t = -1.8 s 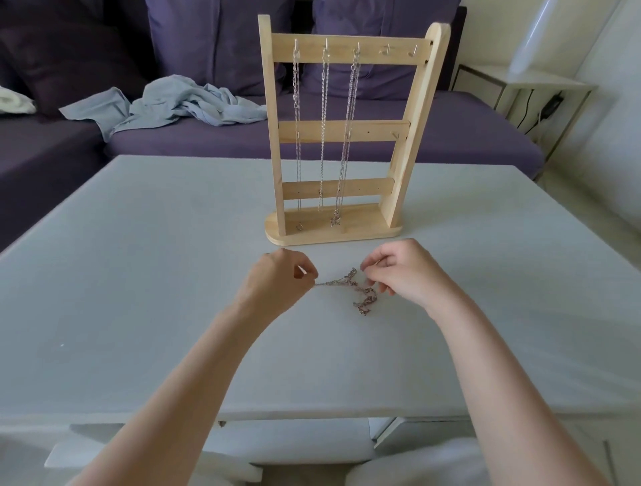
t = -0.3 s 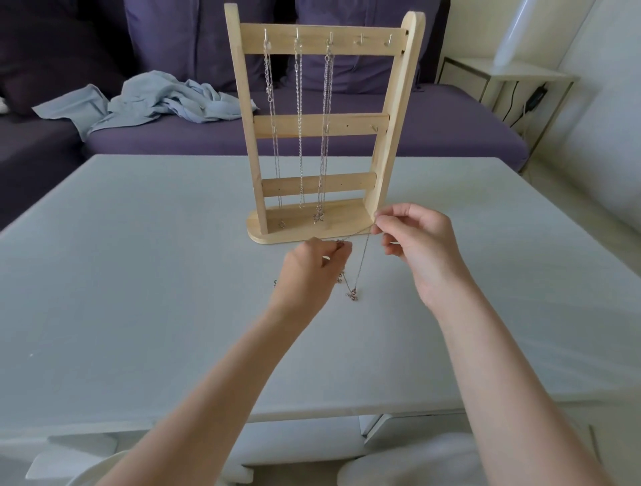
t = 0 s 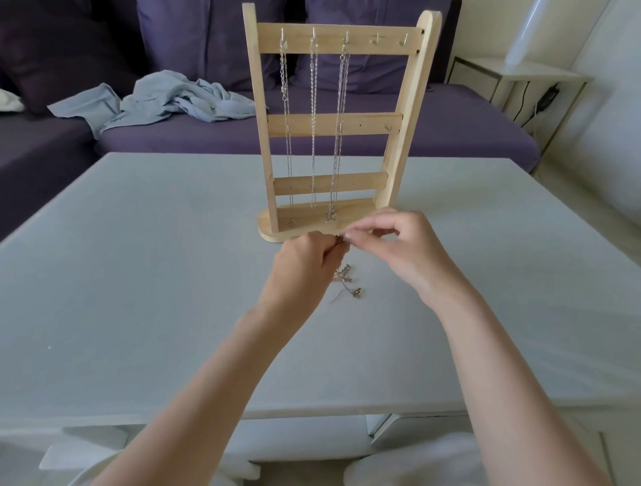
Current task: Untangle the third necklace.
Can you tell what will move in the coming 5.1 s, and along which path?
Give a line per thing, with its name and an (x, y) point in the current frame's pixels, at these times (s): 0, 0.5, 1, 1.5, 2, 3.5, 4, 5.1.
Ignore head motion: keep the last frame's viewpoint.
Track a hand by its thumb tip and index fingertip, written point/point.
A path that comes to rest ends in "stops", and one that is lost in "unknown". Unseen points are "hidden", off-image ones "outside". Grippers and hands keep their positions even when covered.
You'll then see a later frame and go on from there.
thin metal chain necklace with small pendant: (343, 278) (327, 280) (330, 270) (335, 266) (334, 266) (333, 284) (317, 268) (319, 266)
left hand: (343, 240)/(332, 261) (329, 242)/(321, 265) (333, 234)/(346, 248) (317, 224)/(333, 235) (335, 235)/(334, 246) (339, 253)/(322, 236) (314, 236)/(315, 239) (298, 223)/(307, 221)
right hand: (343, 233)/(340, 233) (323, 242)/(328, 247) (349, 235)/(353, 231) (346, 232)/(339, 224) (335, 239)/(333, 233) (336, 251)/(337, 239) (325, 233)/(333, 222) (318, 240)/(311, 253)

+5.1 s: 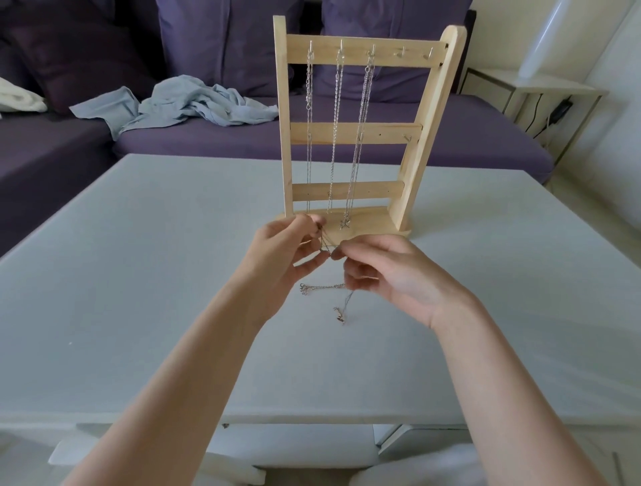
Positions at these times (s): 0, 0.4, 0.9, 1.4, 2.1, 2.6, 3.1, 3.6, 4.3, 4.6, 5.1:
left hand: (319, 230)/(328, 228) (345, 246)/(348, 251) (349, 244)/(351, 234) (344, 242)/(353, 235) (349, 239)/(356, 241) (346, 237)/(348, 237) (345, 245)/(358, 238) (342, 246)/(352, 253) (343, 237)/(349, 243) (349, 248)/(350, 246) (352, 249)/(356, 246)
right hand: (338, 247)/(331, 260) (356, 237)/(351, 245) (353, 248)/(349, 247) (350, 245)/(350, 241) (358, 238)/(351, 232) (357, 232)/(357, 227) (348, 247)/(349, 231) (348, 257)/(350, 238) (357, 242)/(372, 224) (355, 249)/(363, 228) (352, 250)/(359, 228)

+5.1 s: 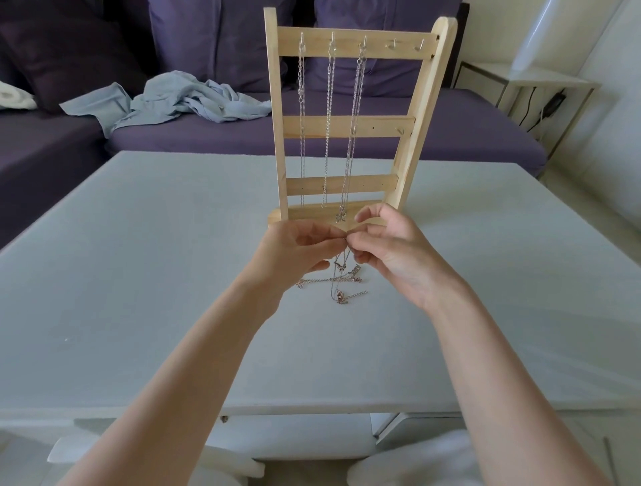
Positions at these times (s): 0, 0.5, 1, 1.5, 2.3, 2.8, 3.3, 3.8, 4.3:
left hand: (346, 242)/(350, 239) (350, 249)/(344, 248) (341, 237)/(334, 233) (345, 248)/(348, 243) (339, 246)/(341, 246) (338, 248)/(338, 248) (339, 244)/(335, 241) (332, 249)/(328, 239) (336, 252)/(335, 245)
right hand: (347, 243)/(353, 221) (345, 243)/(351, 222) (343, 237)/(347, 215) (345, 250)/(344, 226) (345, 245)/(350, 224) (334, 249)/(340, 227) (337, 244)/(334, 229) (336, 249)/(334, 254) (342, 254)/(337, 256)

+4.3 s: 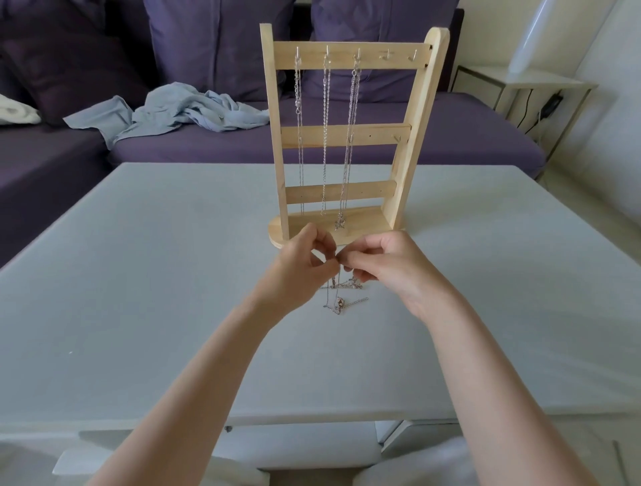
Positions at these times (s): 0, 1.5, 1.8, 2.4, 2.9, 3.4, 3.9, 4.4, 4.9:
thin metal chain necklace with small pendant: (335, 282) (338, 271) (335, 277) (329, 280) (331, 264) (331, 262) (340, 257) (335, 260) (338, 264)
left hand: (335, 259)/(334, 252) (331, 246)/(330, 240) (333, 252)/(329, 238) (334, 259)/(327, 242) (332, 246)/(331, 243) (328, 230)/(332, 243) (325, 220)/(341, 226) (335, 232)/(344, 234) (339, 236)/(336, 232)
right hand: (342, 261)/(337, 263) (335, 249)/(334, 246) (336, 254)/(334, 253) (333, 249)/(326, 251) (331, 230)/(329, 235) (335, 227)/(338, 243) (346, 220)/(340, 230) (342, 229)/(340, 242) (336, 229)/(334, 243)

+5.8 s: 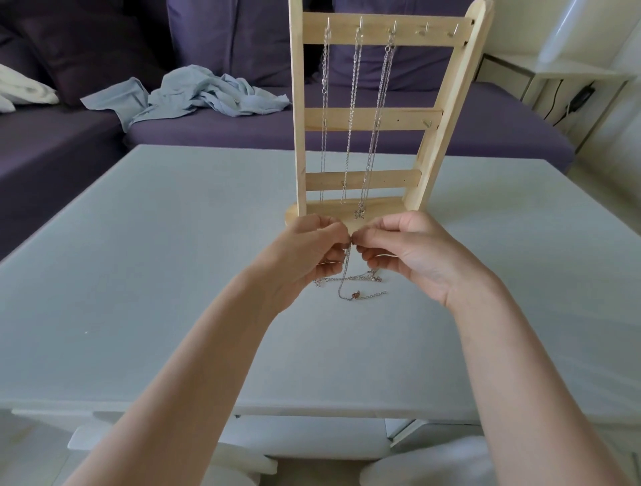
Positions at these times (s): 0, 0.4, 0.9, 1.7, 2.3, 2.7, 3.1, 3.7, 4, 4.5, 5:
thin metal chain necklace with small pendant: (346, 264) (343, 261) (351, 260) (355, 264) (361, 270) (360, 271) (363, 275) (358, 275) (362, 278) (352, 294) (356, 288)
left hand: (350, 238)/(347, 238) (346, 227)/(344, 227) (350, 233)/(362, 226) (362, 237)/(358, 242) (366, 244)/(365, 239) (363, 237)/(365, 242) (367, 244)/(370, 251) (364, 246)/(369, 254) (369, 250)/(371, 256) (360, 276)/(353, 268) (364, 269)/(363, 267)
right hand: (350, 241)/(350, 242) (352, 226)/(349, 242) (354, 232)/(351, 238) (360, 236)/(361, 221) (366, 244)/(379, 224) (365, 237)/(371, 211) (366, 242)/(377, 222) (362, 249)/(373, 229) (364, 243)/(374, 222) (353, 287)/(353, 261) (357, 262)/(369, 244)

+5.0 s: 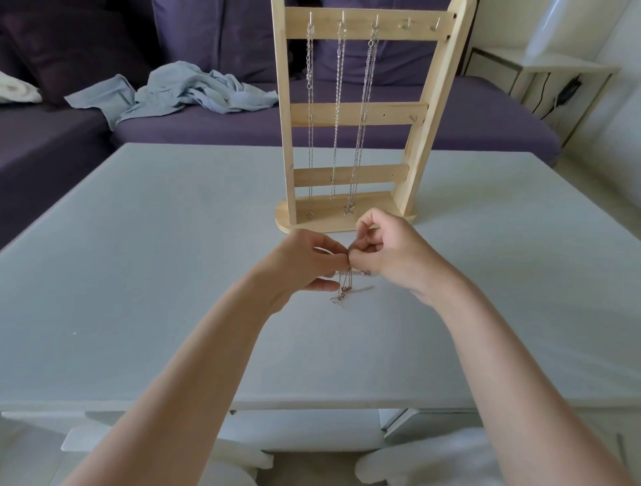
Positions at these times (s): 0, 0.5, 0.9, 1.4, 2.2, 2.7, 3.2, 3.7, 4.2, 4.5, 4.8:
thin metal chain necklace with small pendant: (345, 282) (341, 283) (342, 288) (347, 274) (354, 252) (358, 238) (371, 225) (348, 260) (352, 257) (365, 255) (364, 223)
left hand: (352, 263)/(351, 261) (345, 263)/(349, 270) (351, 272)/(348, 282) (350, 249)/(351, 257) (340, 226)/(345, 234) (327, 208)/(327, 212) (317, 216)/(326, 218) (341, 240)/(349, 243) (344, 244)/(351, 243) (345, 249)/(353, 241) (285, 267)/(308, 270)
right hand: (345, 256)/(356, 238) (343, 264)/(357, 244) (341, 271)/(349, 249) (349, 255)/(354, 234) (363, 239)/(358, 239) (365, 204)/(374, 218) (381, 218)/(371, 229) (357, 243)/(349, 237) (377, 240)/(373, 245) (380, 234)/(391, 241) (412, 194)/(408, 185)

